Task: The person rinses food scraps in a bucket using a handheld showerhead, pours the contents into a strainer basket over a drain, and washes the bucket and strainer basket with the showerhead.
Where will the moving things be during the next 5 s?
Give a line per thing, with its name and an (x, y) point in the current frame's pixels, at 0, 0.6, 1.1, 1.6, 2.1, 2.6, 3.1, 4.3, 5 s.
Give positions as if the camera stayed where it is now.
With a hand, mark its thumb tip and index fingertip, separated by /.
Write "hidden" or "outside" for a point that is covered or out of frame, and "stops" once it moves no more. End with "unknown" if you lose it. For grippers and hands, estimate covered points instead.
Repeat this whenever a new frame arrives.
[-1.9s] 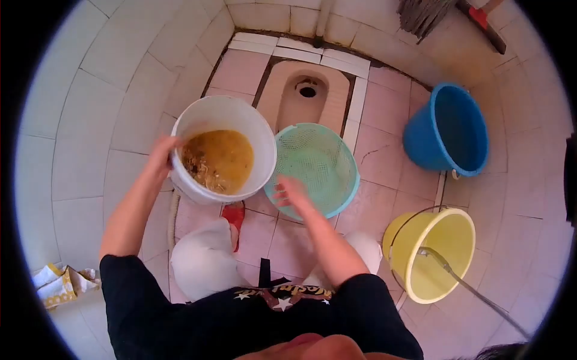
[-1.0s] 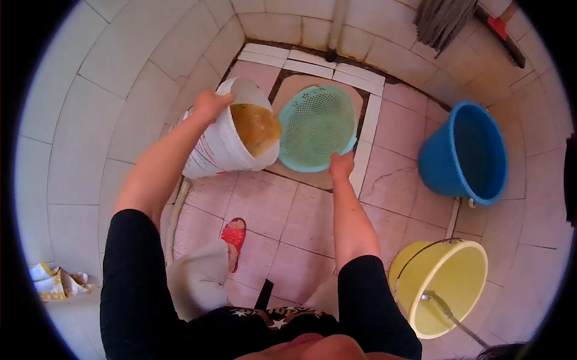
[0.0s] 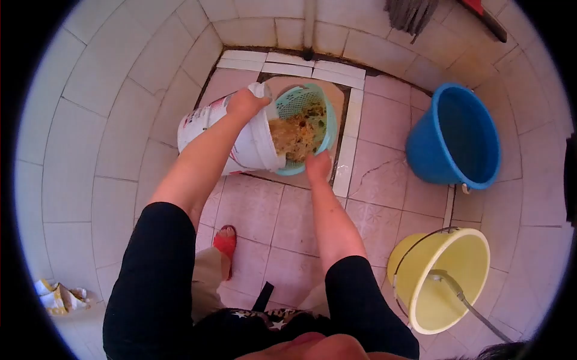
white plastic bucket: (234, 133) (234, 130) (230, 128) (227, 128) (226, 130) (235, 136) (221, 137) (218, 127) (255, 123)
turquoise strainer basket: (302, 129) (304, 128) (303, 124) (304, 116) (304, 111) (314, 118) stops
chrome handheld showerhead: (444, 277) (444, 277) (444, 277) (444, 277) (444, 277) (444, 277) (426, 297) (371, 29) (366, 54)
left hand: (268, 102)/(252, 104) (259, 107)/(238, 98) (229, 102)/(212, 102) (228, 102)/(211, 100) (230, 102)/(213, 100) (224, 94)/(215, 98) (214, 98)/(206, 103) (214, 89)/(211, 81) (232, 99)/(239, 82)
right hand: (310, 154)/(321, 151) (314, 153)/(323, 150) (326, 145)/(326, 142) (329, 126)/(333, 127) (319, 127)/(325, 131) (314, 201)/(315, 188) (427, 310)/(435, 305) (381, 107)/(389, 107) (393, 127)/(409, 120)

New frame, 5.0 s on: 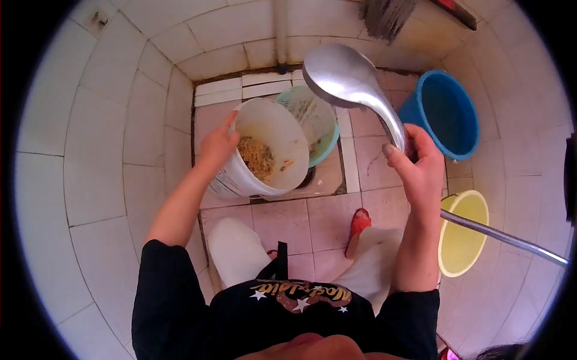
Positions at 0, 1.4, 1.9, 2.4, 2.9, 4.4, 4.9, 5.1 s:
white plastic bucket: (261, 149) (270, 155) (270, 147) (265, 148) (258, 154) (274, 135) (285, 159) (282, 161)
chrome handheld showerhead: (357, 88) (344, 87) (343, 85) (376, 75) (395, 85) (414, 79) (335, 71) (319, 76)
left hand: (236, 134)/(235, 115) (251, 176)/(263, 172) (262, 144)/(273, 142) (248, 147)/(260, 148) (275, 149)/(285, 152) (250, 158)/(258, 155) (232, 194)/(237, 193) (227, 195)/(231, 195)
right hand: (388, 149)/(398, 136) (380, 145)/(385, 133) (374, 139)/(380, 129) (396, 123)/(396, 119) (408, 131)/(408, 124) (420, 142)/(418, 129) (378, 156)/(384, 131) (365, 164)/(381, 130)

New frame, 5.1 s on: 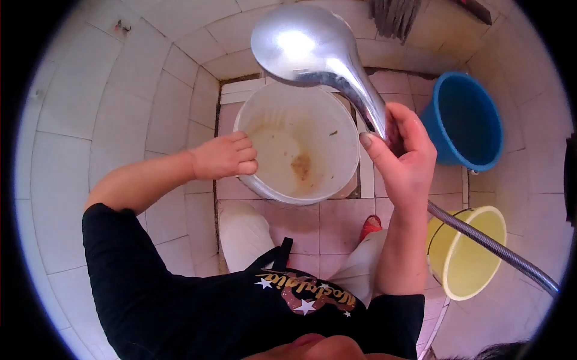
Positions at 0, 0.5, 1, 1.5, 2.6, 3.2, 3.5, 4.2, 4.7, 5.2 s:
white plastic bucket: (297, 142) (293, 146) (284, 125) (285, 118) (318, 117) (299, 102) (289, 107) (315, 128) (311, 124) (295, 132)
chrome handheld showerhead: (326, 61) (323, 75) (342, 98) (353, 100) (382, 55) (344, 102) (338, 109) (420, 41) (389, 41) (370, 57)
left hand: (242, 166)/(245, 165) (238, 163)/(240, 163) (245, 150)/(248, 147) (248, 146)/(252, 142) (252, 153)/(258, 151) (237, 137)/(241, 134) (233, 140)/(236, 139) (251, 167)/(256, 163) (250, 163)/(256, 159) (260, 140)/(264, 138)
right hand: (363, 138)/(381, 111) (363, 148)/(384, 121) (375, 151)/(387, 137) (383, 147)/(396, 134) (407, 133)/(406, 117) (381, 155)/(385, 143) (376, 158)/(384, 146) (414, 142)/(433, 118) (404, 143)/(415, 116) (396, 137)/(401, 119)

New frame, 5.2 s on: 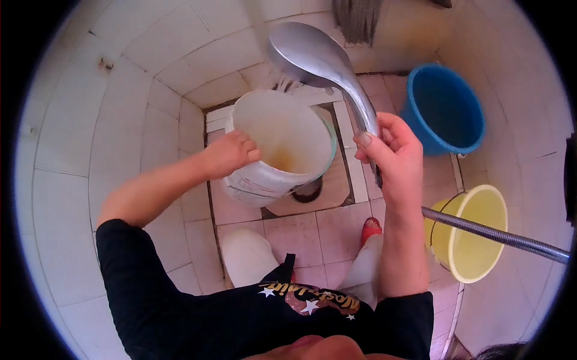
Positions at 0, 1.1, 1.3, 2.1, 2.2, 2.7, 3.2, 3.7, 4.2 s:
white plastic bucket: (277, 147) (234, 137) (233, 133) (240, 130) (240, 129) (244, 123) (224, 139) (219, 157) (213, 181)
chrome handheld showerhead: (327, 66) (385, 65) (397, 51) (320, 66) (311, 63) (296, 54) (299, 69) (287, 66) (249, 83)
left hand: (245, 160)/(249, 157) (262, 157)/(262, 157) (267, 156)/(266, 156) (260, 144)/(261, 144) (257, 138)/(259, 138) (250, 125)/(252, 124) (224, 133)/(228, 131) (207, 179)/(211, 174) (200, 214)/(201, 211)
right hand: (363, 136)/(367, 118) (397, 118)/(404, 115) (406, 106)/(413, 102) (355, 91)/(360, 77) (347, 82)/(351, 69) (328, 59)/(330, 49) (328, 90)/(330, 81) (315, 95)/(322, 84) (235, 79)/(245, 72)

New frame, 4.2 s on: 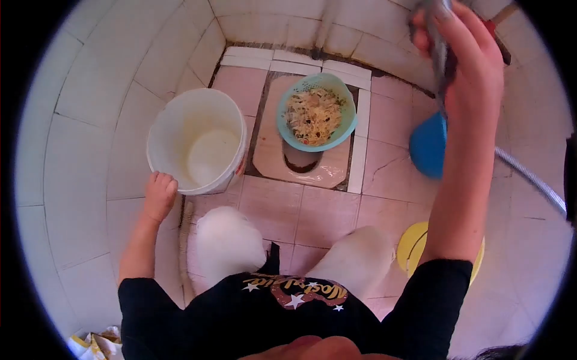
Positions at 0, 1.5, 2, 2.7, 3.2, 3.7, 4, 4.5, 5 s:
white plastic bucket: (197, 141) (203, 150) (204, 151) (205, 150) (212, 144) stops
chrome handheld showerhead: (438, 31) outside (232, 20) outside outside (380, 33) (389, 34) (402, 9) (389, 63)
left hand: (172, 188)/(173, 185) (174, 198)/(174, 193) (176, 198)/(176, 195) (176, 198)/(177, 194) (184, 193)/(184, 189) (190, 198)/(192, 188) (198, 204)/(201, 189) (317, 221)/(319, 217) (314, 84)/(324, 89)
right hand: (440, 14)/(424, 9) outside (353, 23)/(361, 40) (367, 12)/(380, 0) (405, 33)/(415, 17) (424, 87)/(433, 73) (432, 99)/(435, 87) (443, 84)/(444, 72) (420, 134)/(427, 120)

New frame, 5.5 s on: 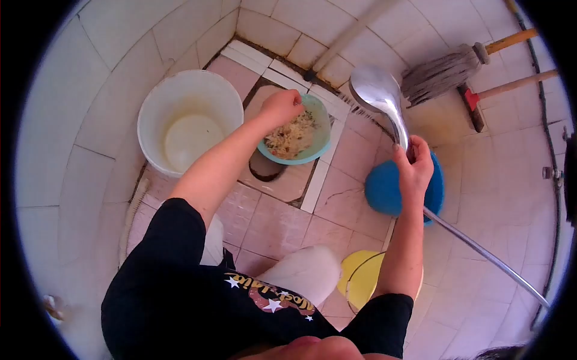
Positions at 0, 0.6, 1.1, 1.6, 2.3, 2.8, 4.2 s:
chrome handheld showerhead: (383, 97) (371, 55) (384, 36) (379, 76) (363, 74) (353, 80) (359, 72)
left hand: (301, 108)/(296, 104) (285, 115)/(284, 112) (273, 107)/(273, 105) (270, 104)/(270, 102) (282, 111)/(280, 107) (273, 117)/(272, 115) (272, 123)/(272, 120)
right hand: (396, 146)/(405, 140) (395, 108)/(411, 97) (404, 96)/(415, 88) (398, 129)/(402, 124) (386, 122)/(402, 109) (380, 128)/(396, 113) (383, 124)/(400, 112)

